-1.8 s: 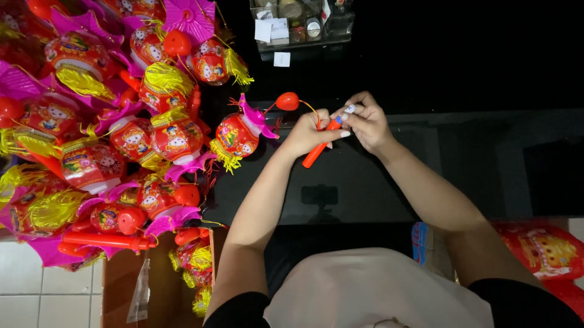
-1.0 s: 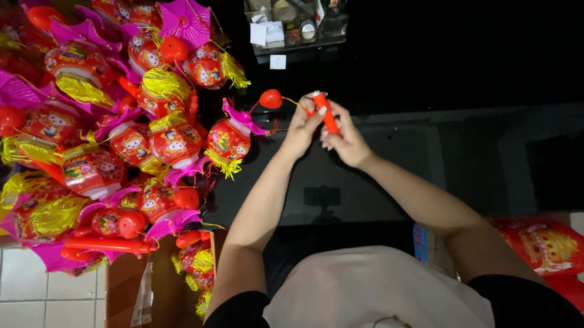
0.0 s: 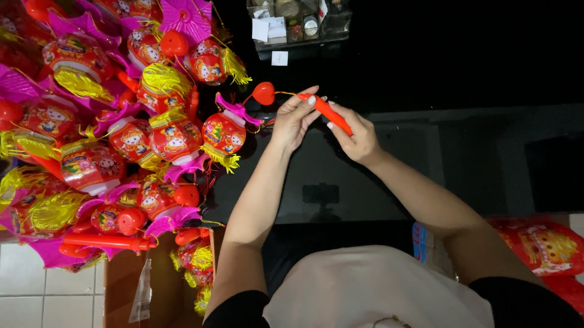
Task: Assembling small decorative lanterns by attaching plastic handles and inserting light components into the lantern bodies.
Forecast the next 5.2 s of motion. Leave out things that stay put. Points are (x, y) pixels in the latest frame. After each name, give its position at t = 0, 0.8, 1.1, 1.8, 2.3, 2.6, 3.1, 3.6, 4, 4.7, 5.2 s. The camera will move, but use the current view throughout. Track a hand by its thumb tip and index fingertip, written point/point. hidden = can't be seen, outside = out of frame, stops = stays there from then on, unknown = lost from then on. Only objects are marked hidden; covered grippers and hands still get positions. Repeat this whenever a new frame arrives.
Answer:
red plastic tube handle: (333, 116) (336, 118) (335, 120) (339, 121) (347, 128) (345, 128) (347, 130) (347, 130) (344, 127) stops
left hand: (315, 99)/(316, 88) (323, 103)/(321, 90) (323, 108)/(321, 93) (326, 110)/(324, 91) (328, 117)/(327, 95) (328, 117)/(328, 94) (327, 119)/(330, 99) (328, 122)/(329, 99) (327, 117)/(324, 100) (329, 112)/(325, 97) (328, 113)/(327, 94)
right hand: (331, 124)/(329, 105) (331, 123)/(335, 110) (331, 125)/(333, 112) (340, 117)/(335, 109) (342, 115)/(337, 127) (336, 128)/(336, 119) (340, 119)/(334, 116) (338, 122)/(334, 122) (335, 130)/(337, 116) (333, 127)/(336, 116) (337, 120)/(332, 114)

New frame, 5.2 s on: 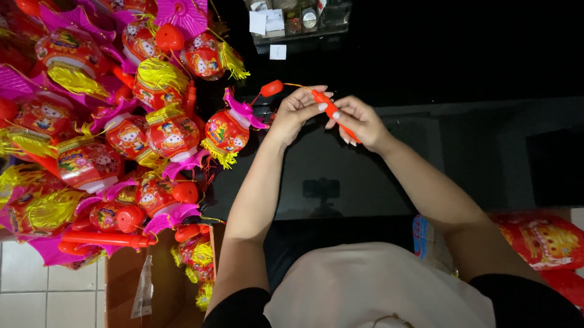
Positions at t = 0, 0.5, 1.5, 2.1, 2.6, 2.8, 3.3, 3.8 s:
red lantern with pink roof, yellow tassel and heart cord: (228, 131) (228, 131) (228, 131) (228, 131) (228, 131) (228, 131) (228, 131) (266, 124)
red plastic tube handle: (341, 122) (342, 122) (345, 126) (348, 126) (337, 125) (336, 128) (345, 114) (354, 106)
left hand: (327, 108)/(326, 88) (325, 107)/(323, 90) (330, 110)/(330, 90) (331, 114)/(332, 93) (329, 113)/(332, 94) (330, 117)/(333, 97) (338, 119)/(336, 98) (293, 129)/(261, 95)
right hand: (336, 114)/(331, 108) (340, 110)/(329, 114) (334, 120)/(331, 116) (343, 106)/(333, 118) (337, 117)/(326, 122) (335, 116)/(329, 132) (344, 104)/(338, 117) (352, 97)/(343, 106)

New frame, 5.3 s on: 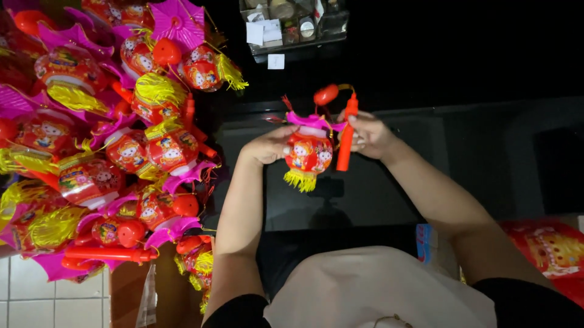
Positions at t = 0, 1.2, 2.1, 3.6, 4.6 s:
red lantern with pink roof, yellow tassel and heart cord: (309, 151) (324, 182) (335, 193) (251, 171) (251, 171)
red plastic tube handle: (346, 143) (362, 146) (370, 158) (360, 130) (349, 138)
left hand: (294, 151)/(313, 128) (331, 196)/(321, 151) (328, 180)/(327, 147) (345, 120)/(353, 122) (339, 122)/(349, 109)
right hand: (350, 118)/(340, 121) (352, 156)/(358, 154) (369, 159)/(367, 165) (355, 115)/(344, 123) (342, 124)/(337, 138)

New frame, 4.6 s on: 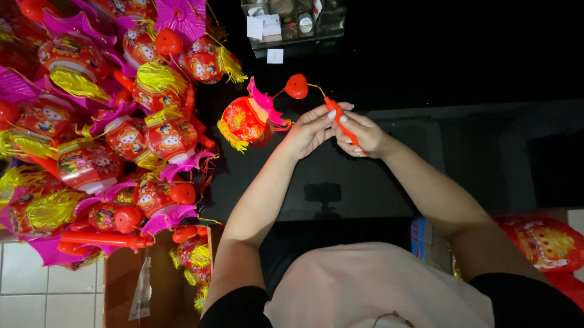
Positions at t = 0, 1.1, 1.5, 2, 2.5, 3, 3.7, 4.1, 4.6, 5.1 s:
red lantern with pink roof, yellow tassel and heart cord: (246, 120) (246, 120) (228, 125) stops
red plastic tube handle: (347, 129) (347, 130) (338, 114) (337, 110) (339, 107) (342, 110) (341, 110) (342, 112) (329, 125) (318, 141)
left hand: (336, 112)/(346, 101) (333, 112)/(341, 101) (315, 102)/(321, 90) (310, 98)/(315, 88) (311, 99)/(317, 89) (313, 101)/(319, 91) (316, 102)/(320, 92) (314, 98)/(322, 96) (316, 95)/(322, 109) (302, 92)/(317, 97)
right hand: (340, 115)/(334, 129) (342, 121)/(335, 131) (336, 123)/(331, 111) (342, 116)/(343, 116) (351, 110)/(351, 116) (348, 111)/(346, 120) (346, 112)/(345, 116) (341, 117)/(347, 108) (333, 131)/(330, 128) (328, 148)/(311, 149)

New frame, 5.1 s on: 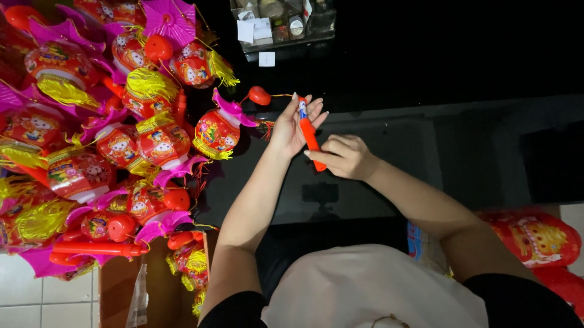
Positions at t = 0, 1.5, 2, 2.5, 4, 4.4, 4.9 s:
red plastic tube handle: (313, 144) (344, 119) (333, 123) (339, 115) (331, 131) (327, 126) (325, 124)
blue and white battery: (303, 109) (318, 122) (324, 125) (332, 118) (328, 95) stops
blue and white battery: hidden (326, 121) (325, 117) (330, 111) (320, 93) stops
left hand: (296, 95)/(311, 99) (315, 106)/(329, 105) (319, 101)/(334, 100) (295, 103)/(302, 105) (300, 102)/(304, 98) (295, 99)/(300, 95) (296, 100)/(300, 90)
right hand: (323, 151)/(306, 152) (328, 127)/(336, 101) (319, 133)/(322, 105) (330, 122)/(331, 98) (328, 133)/(326, 127) (327, 129)/(325, 127) (323, 128)/(326, 122)

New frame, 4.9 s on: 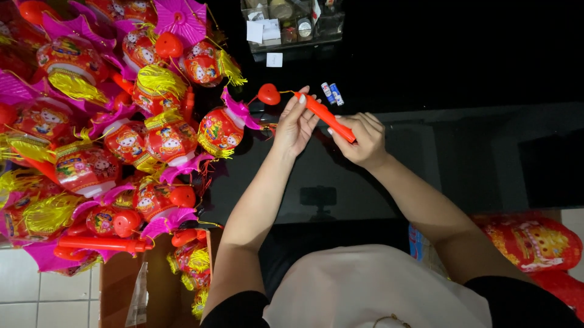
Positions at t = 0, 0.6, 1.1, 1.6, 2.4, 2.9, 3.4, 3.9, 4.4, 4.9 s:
right hand: (332, 125)/(335, 120) (335, 125)/(341, 114) (329, 130)/(339, 119) (331, 124)/(338, 123) (326, 128)/(337, 119) (327, 128)/(339, 120) (327, 127)/(339, 121) (326, 129)/(337, 122) (327, 128)/(338, 124) (320, 137)/(332, 124)

